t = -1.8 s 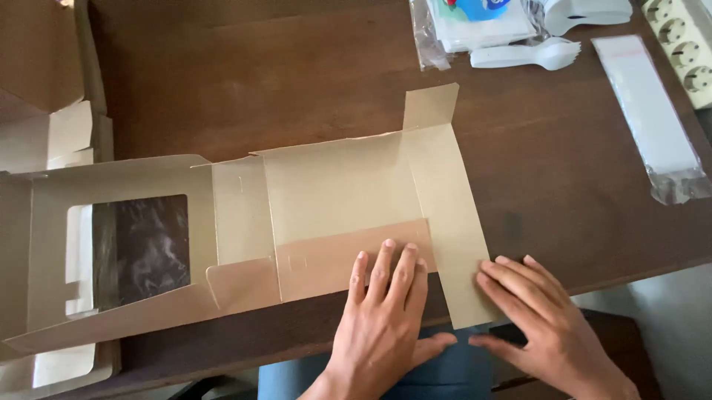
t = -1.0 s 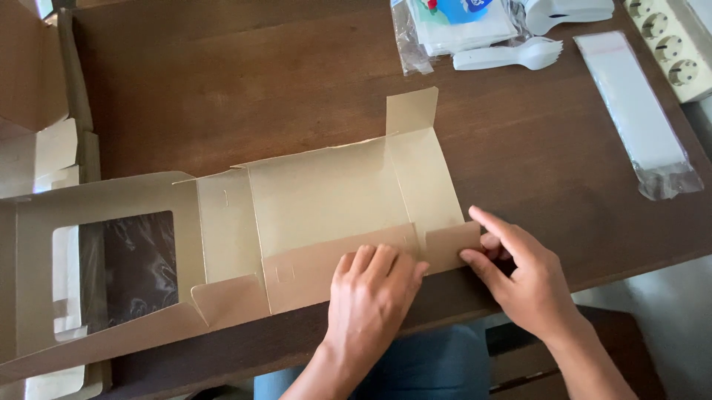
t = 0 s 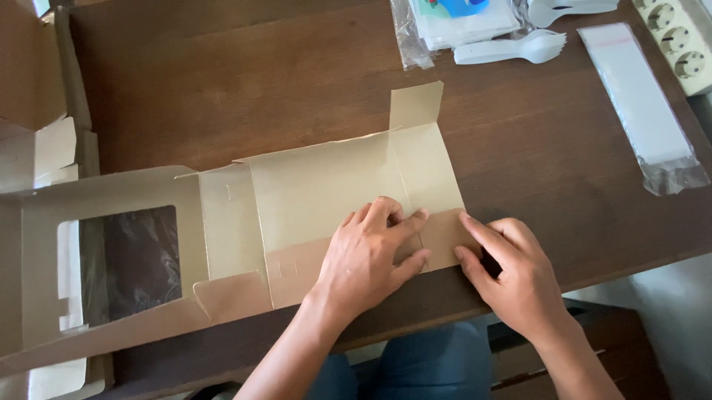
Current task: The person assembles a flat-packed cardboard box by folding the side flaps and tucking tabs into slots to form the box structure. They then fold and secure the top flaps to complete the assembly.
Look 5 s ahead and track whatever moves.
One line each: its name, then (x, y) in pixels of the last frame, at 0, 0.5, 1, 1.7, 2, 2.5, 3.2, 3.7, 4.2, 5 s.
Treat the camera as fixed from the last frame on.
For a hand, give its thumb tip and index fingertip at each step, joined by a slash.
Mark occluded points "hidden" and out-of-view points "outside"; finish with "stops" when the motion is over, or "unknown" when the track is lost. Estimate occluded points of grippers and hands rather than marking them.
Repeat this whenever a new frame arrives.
right hand: (464, 249)/(463, 214) (465, 249)/(465, 223) (465, 255)/(466, 243) (441, 290)/(431, 267) (459, 284)/(450, 267) (491, 276)/(481, 260) (449, 295)/(439, 267) (485, 287)/(475, 261) (469, 302)/(458, 269) (488, 286)/(478, 261)

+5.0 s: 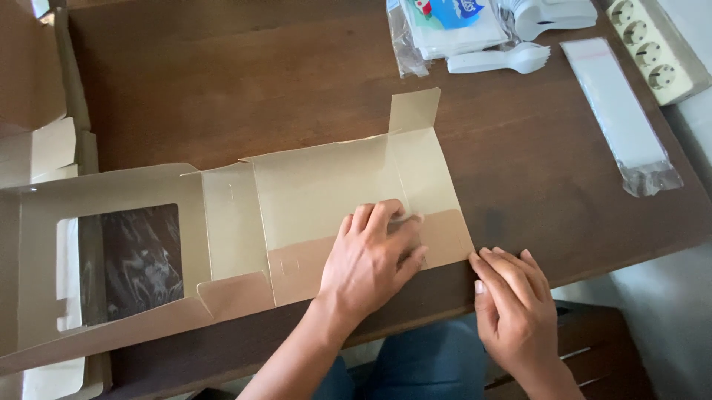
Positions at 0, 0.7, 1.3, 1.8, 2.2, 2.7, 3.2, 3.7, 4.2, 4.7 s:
brown cardboard box with clear window: (264, 232) (283, 214) (334, 208) (308, 169) (306, 174) (313, 172) (308, 176) (308, 176) (309, 176) (317, 173)
left hand: (422, 250)/(417, 225) (456, 290)/(426, 263) (365, 384)/(364, 386) (233, 308)/(265, 320) (221, 332)/(237, 318) (271, 392)/(249, 312) (260, 364)/(245, 307) (227, 343)/(252, 298) (269, 347)/(248, 286) (268, 325)/(247, 272)
right hand: (484, 281)/(474, 257) (499, 305)/(503, 272) (538, 325)/(578, 275) (464, 282)/(378, 274) (473, 267)/(437, 260) (451, 318)/(428, 267) (428, 328)/(415, 281) (422, 309)/(422, 251) (414, 317)/(410, 254) (416, 314)/(411, 254)

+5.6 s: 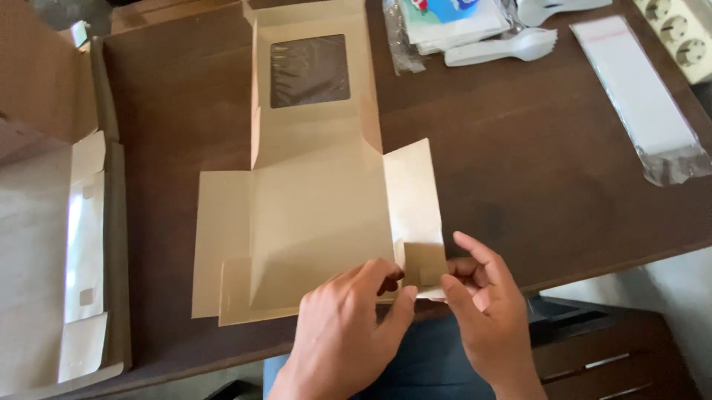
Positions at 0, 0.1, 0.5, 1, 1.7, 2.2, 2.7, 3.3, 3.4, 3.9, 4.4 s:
brown cardboard box with clear window: (318, 166) (320, 165) (330, 161) (335, 161) (333, 161) (332, 161) (331, 161) (329, 159) (329, 158) (325, 160) (320, 161)
left hand: (409, 291)/(392, 290) (406, 287)/(389, 286) (398, 280)/(389, 294) (395, 279)/(388, 304) (397, 277)/(388, 295) (393, 277)/(377, 298) (396, 280)/(384, 299) (389, 280)/(384, 283) (388, 283)/(378, 297) (395, 276)/(390, 287) (384, 272)/(389, 278)
right hand: (448, 276)/(457, 235) (440, 277)/(445, 238) (429, 277)/(432, 236) (428, 272)/(421, 239) (422, 271)/(418, 241) (422, 268)/(417, 241) (420, 272)/(421, 247) (417, 278)/(412, 286) (414, 275)/(413, 289) (406, 279)/(410, 294) (412, 280)/(409, 295)

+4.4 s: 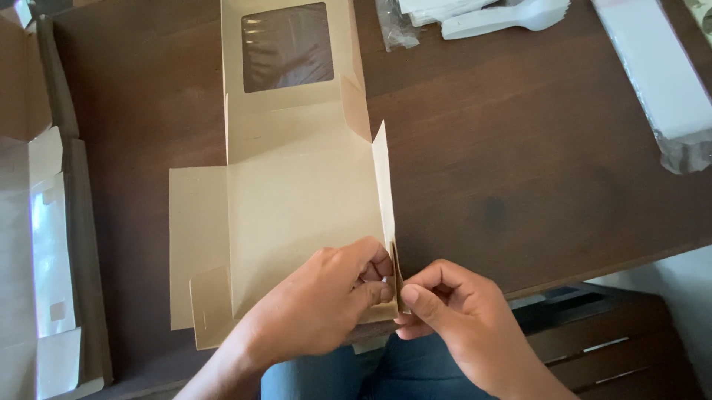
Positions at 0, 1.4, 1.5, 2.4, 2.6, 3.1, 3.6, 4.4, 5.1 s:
brown cardboard box with clear window: (300, 159) (290, 161) (284, 162) (254, 175) (253, 177) (251, 179) (251, 176) (257, 173) (267, 171)
left hand: (375, 284)/(381, 289) (194, 306)/(201, 327) (201, 309)/(190, 343) (246, 305)/(229, 346) (240, 311)/(242, 353) (244, 318)/(257, 347) (240, 319)/(257, 344) (256, 313)/(251, 350) (286, 312)/(264, 343)
right hand: (406, 291)/(404, 305) (445, 260)/(478, 285) (447, 258)/(482, 282) (299, 316)/(317, 319) (307, 305)/(328, 326) (322, 297)/(351, 319) (329, 295)/(342, 311) (331, 292)/(353, 315) (331, 293)/(352, 314)

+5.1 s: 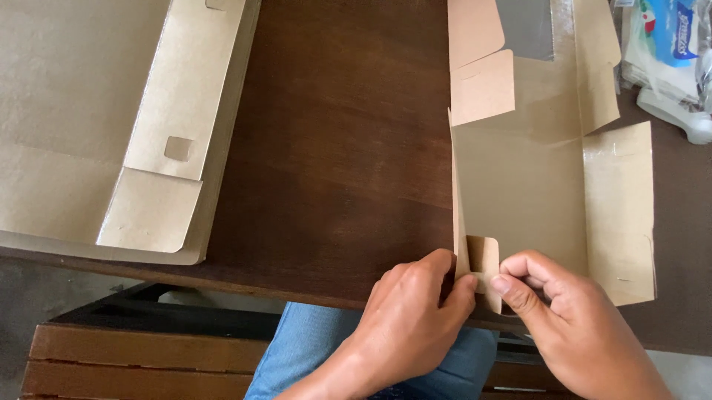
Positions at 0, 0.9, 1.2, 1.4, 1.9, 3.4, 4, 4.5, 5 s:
brown cardboard box with clear window: (520, 136) (557, 134) (551, 133) (553, 136) (558, 136) (539, 164) (558, 174) (516, 151) (532, 167)
left hand: (470, 279)/(433, 298) (552, 275)/(526, 257) (521, 282)/(506, 259) (523, 288)/(501, 259) (516, 291)/(522, 276) (444, 300)/(440, 306) (598, 62)/(467, 57) (463, 64)/(437, 75) (470, 69)/(438, 81)
right hand: (500, 278)/(506, 305) (495, 278)/(522, 292) (500, 273)/(510, 284) (522, 277)/(518, 289) (524, 275)/(540, 276) (611, 304)/(640, 343) (709, 194)/(692, 206) (628, 136)/(640, 162) (652, 175)/(631, 159)

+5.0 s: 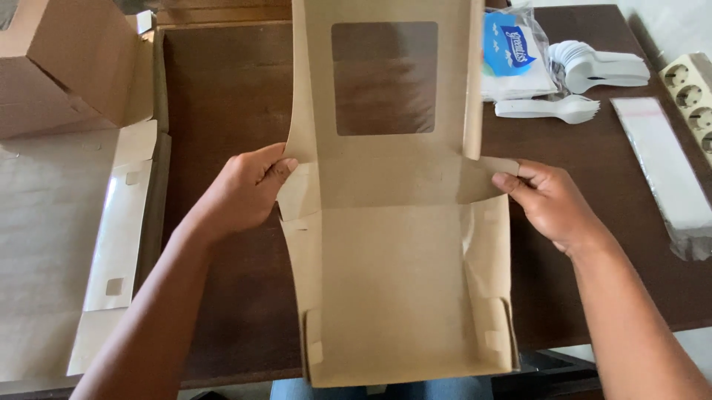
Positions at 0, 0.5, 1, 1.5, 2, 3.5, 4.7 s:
brown cardboard box with clear window: (392, 207) (384, 211) (384, 213) (382, 210) (377, 225) (354, 225) (344, 219)
left hand: (291, 163)/(264, 182) (300, 144)/(304, 161) (291, 176)/(300, 186) (281, 201)/(295, 182) (279, 236)/(298, 206) (295, 263)/(266, 276) (433, 260)/(412, 292)
right hand: (497, 177)/(483, 169) (478, 180)/(468, 175) (492, 186)/(483, 183) (501, 210)/(492, 184) (478, 248)/(476, 237) (443, 283)/(442, 282) (448, 284)/(443, 275)

